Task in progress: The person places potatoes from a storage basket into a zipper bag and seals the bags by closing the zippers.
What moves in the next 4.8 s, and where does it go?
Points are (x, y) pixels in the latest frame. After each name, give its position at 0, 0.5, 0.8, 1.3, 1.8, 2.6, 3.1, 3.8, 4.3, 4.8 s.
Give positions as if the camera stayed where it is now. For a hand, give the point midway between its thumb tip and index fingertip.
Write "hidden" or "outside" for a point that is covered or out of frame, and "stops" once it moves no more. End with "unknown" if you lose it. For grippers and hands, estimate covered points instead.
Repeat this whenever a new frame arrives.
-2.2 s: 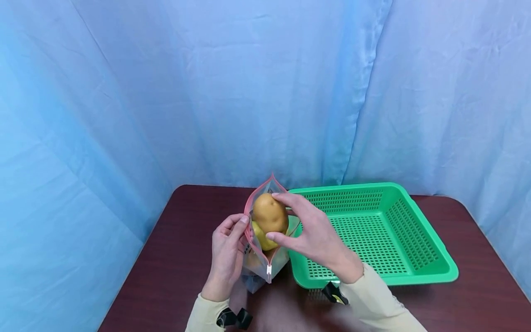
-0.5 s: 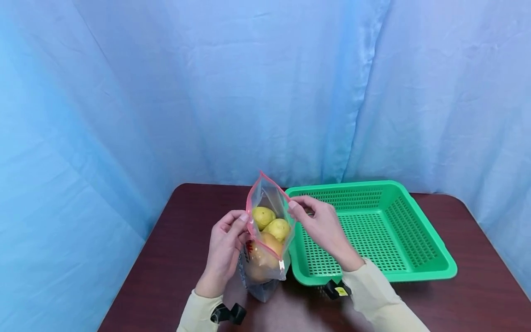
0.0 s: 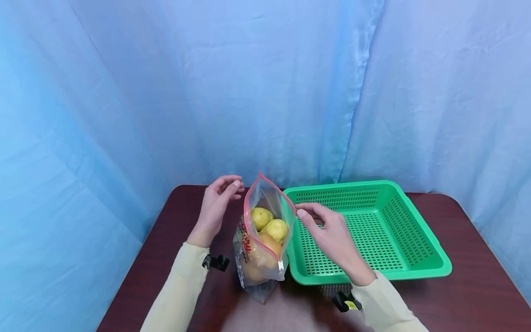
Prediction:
brown potato: (268, 246) (268, 246) (270, 246) (264, 242) (261, 236) (269, 222) stops
clear Toy Story zipper bag of potatoes: (263, 242) (263, 241) (264, 241) (258, 237) (249, 234) (247, 233) stops
left hand: (246, 180) (266, 177) (263, 179) (241, 175) (207, 183) (191, 205) (193, 195) (258, 190) (297, 206) (299, 209)
right hand: (299, 210) (305, 226) (304, 237) (284, 260) (294, 233) (296, 209) (299, 209) stops

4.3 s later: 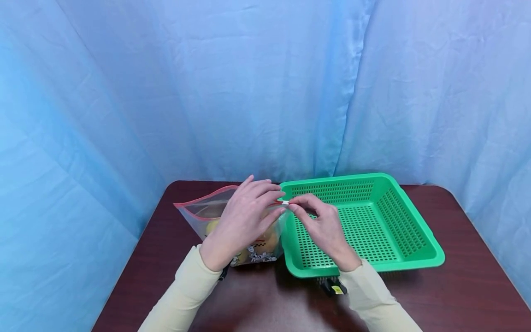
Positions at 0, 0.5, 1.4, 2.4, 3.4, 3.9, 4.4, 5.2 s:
left hand: (289, 203) (291, 206) (289, 207) (286, 210) (281, 211) (277, 210) (271, 210) (264, 211)

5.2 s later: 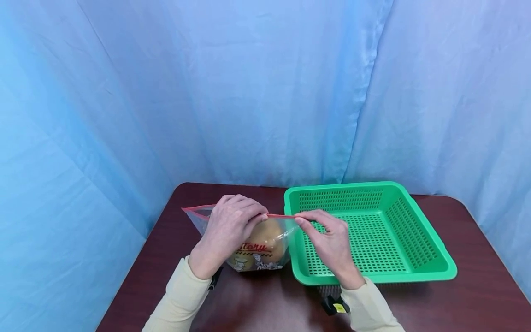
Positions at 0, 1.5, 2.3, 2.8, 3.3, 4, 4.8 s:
left hand: (272, 215) (262, 215) (257, 215) (253, 215) (248, 215) (240, 214) (236, 214)

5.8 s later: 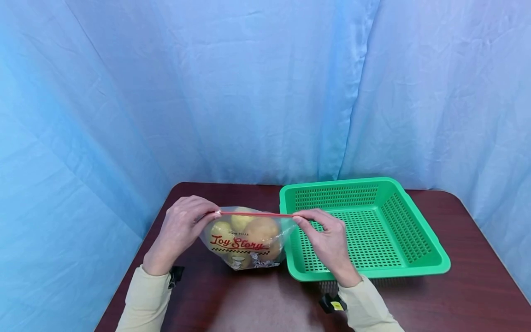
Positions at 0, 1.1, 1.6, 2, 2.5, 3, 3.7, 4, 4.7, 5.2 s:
left hand: (225, 213) (221, 213) (216, 212) (215, 213) (212, 213) (210, 213) (206, 213) (205, 212) (201, 212) (198, 211)

